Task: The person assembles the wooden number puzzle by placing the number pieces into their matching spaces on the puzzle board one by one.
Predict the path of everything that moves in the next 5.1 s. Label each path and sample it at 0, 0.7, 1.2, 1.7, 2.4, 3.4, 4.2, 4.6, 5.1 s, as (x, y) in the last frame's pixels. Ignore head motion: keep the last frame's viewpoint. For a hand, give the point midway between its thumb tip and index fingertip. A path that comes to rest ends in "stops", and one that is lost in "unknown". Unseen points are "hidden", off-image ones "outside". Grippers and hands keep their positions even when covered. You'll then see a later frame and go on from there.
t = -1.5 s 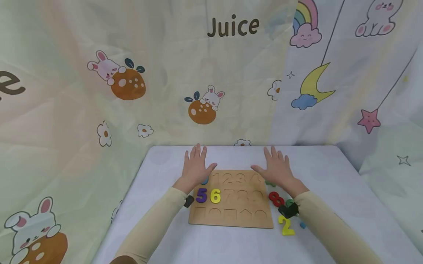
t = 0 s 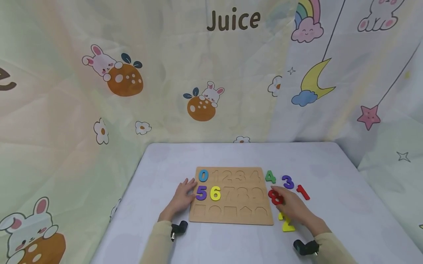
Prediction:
red number 8 piece: (276, 197) (273, 194) (259, 195) (249, 194) (243, 193) stops
green number 9 piece: (293, 202) (293, 202) (293, 202) (293, 202) (293, 202) (293, 202) (292, 203) (288, 200) (269, 195)
right hand: (276, 198) (273, 194) (259, 196) (250, 195) (244, 194) (268, 190) (291, 206) (288, 201) (270, 193)

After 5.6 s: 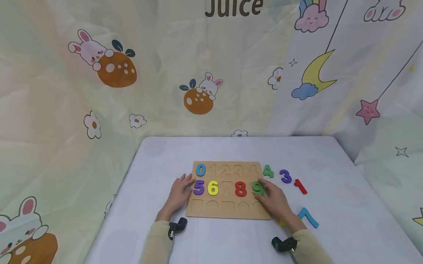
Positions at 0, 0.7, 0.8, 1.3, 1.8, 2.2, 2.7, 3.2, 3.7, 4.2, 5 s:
green number 4 piece: (268, 171) (268, 171) (268, 171) (268, 171) (268, 171) (268, 171) (268, 172) (269, 173) (257, 173) (253, 171) (253, 170)
right hand: (259, 188) (257, 189) (257, 189) (268, 183) (277, 175) (272, 173) (272, 172) (271, 172) (261, 172) (257, 170) (257, 170)

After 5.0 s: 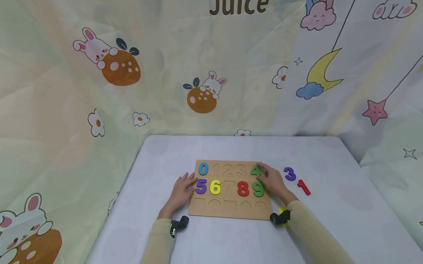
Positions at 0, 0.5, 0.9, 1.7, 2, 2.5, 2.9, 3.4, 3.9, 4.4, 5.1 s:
purple number 3 piece: (290, 174) (290, 174) (290, 174) (290, 174) (290, 174) (290, 173) (291, 174) (285, 172) (274, 173) (265, 173) (255, 172)
right hand: (260, 170) (266, 170) (278, 169) (297, 173) (295, 174) (294, 173) (295, 173) (288, 171) (276, 171) (266, 171) (256, 170)

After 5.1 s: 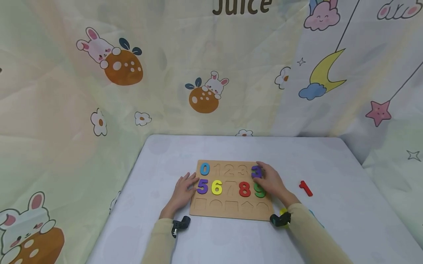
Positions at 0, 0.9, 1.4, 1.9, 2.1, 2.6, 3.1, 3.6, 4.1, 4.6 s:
purple number 3 piece: (257, 172) (249, 170) (247, 171) (245, 170) stops
right hand: (258, 171) (250, 169) (248, 169) (246, 170) (246, 170) (245, 169) (257, 167) (278, 170) (299, 173) (302, 181)

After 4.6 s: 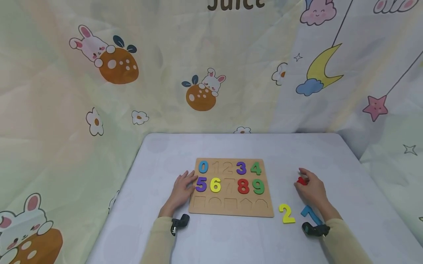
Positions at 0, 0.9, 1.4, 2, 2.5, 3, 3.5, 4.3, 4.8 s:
red number 1 piece: (302, 181) (301, 184) (297, 183) (281, 176) (262, 172) (252, 170) (245, 168) (234, 167) (229, 166)
right hand: (300, 177) (302, 185) (300, 184) (283, 177) (264, 172) (253, 169) (246, 168) (234, 168) (229, 166)

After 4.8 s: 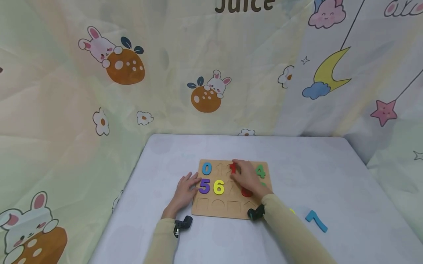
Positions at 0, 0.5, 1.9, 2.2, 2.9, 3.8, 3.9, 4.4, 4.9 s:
red number 1 piece: (233, 169) (228, 169) (219, 168) stops
right hand: (233, 168) (227, 169) (219, 169) (220, 169) (229, 169) (249, 176) (250, 176) (263, 182) (277, 189)

